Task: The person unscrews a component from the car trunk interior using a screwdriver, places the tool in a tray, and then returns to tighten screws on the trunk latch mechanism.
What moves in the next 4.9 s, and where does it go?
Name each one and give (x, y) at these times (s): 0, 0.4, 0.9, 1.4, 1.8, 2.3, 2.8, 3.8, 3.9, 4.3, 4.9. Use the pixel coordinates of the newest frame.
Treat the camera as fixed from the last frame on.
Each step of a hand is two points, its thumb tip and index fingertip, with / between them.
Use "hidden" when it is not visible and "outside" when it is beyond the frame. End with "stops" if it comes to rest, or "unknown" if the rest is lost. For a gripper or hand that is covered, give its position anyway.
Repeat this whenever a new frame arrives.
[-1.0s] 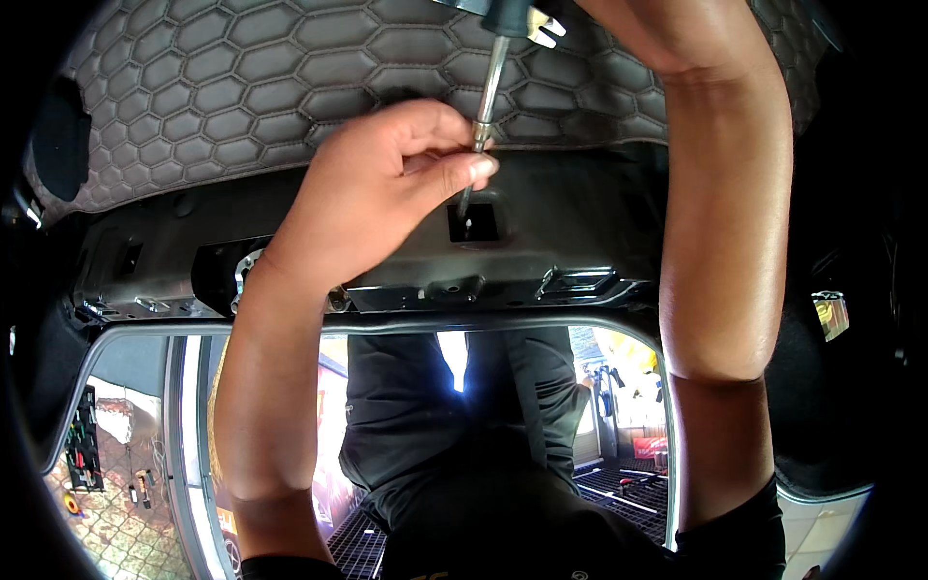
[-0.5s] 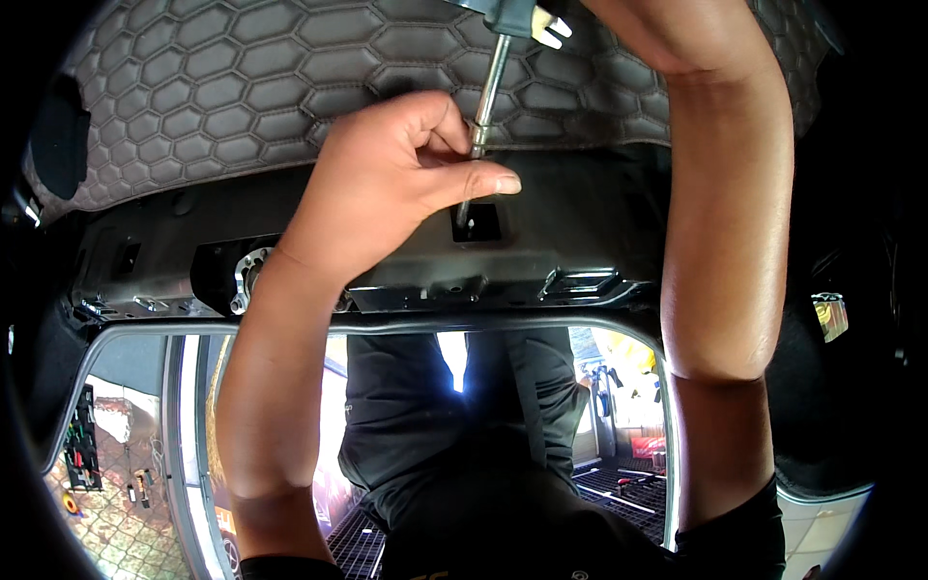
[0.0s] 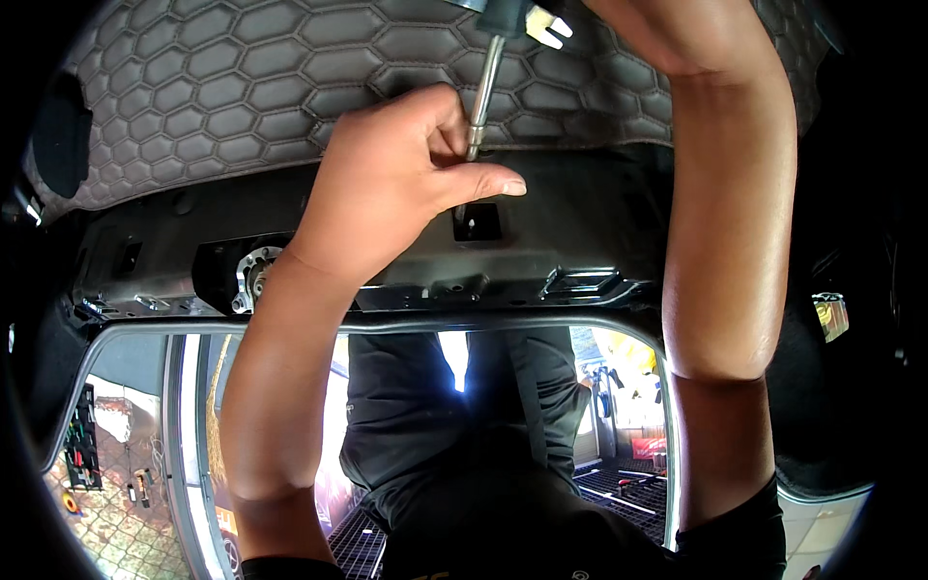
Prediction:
left hand: (496, 183)/(465, 155) (498, 183)/(486, 161) (494, 193)/(480, 172) (495, 178)/(473, 162) (495, 178)/(491, 137) (497, 176)/(485, 144) (500, 184)/(485, 148) (489, 190)/(473, 146) (481, 182)/(464, 137) (504, 181)/(472, 159) (493, 165)/(471, 142)

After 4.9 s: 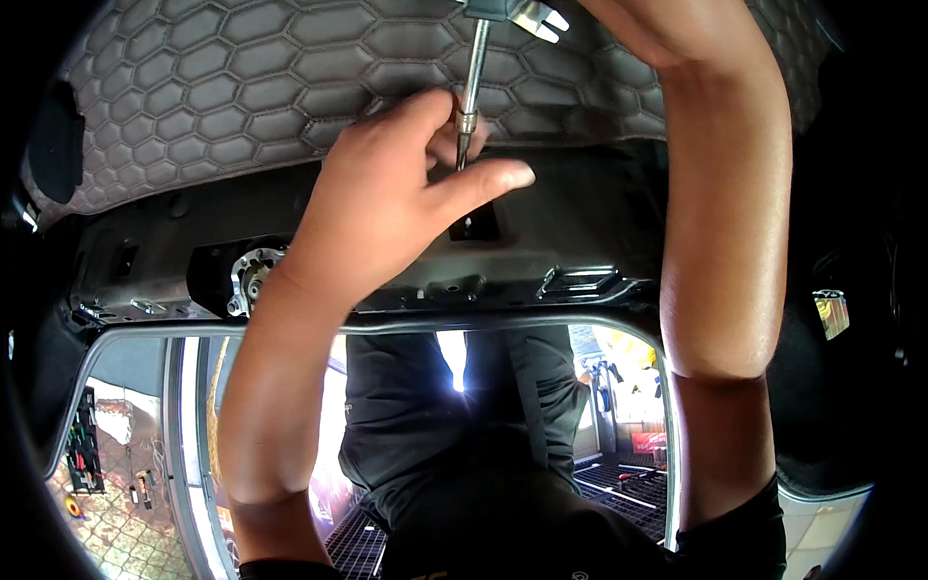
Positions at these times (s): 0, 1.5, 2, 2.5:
screwdriver with long metal socket extension: (467, 120) (547, 58) (585, 31) outside
left hand: (490, 162)/(468, 139) (484, 164)/(486, 149) (484, 162)/(494, 155) (396, 94)/(428, 72)

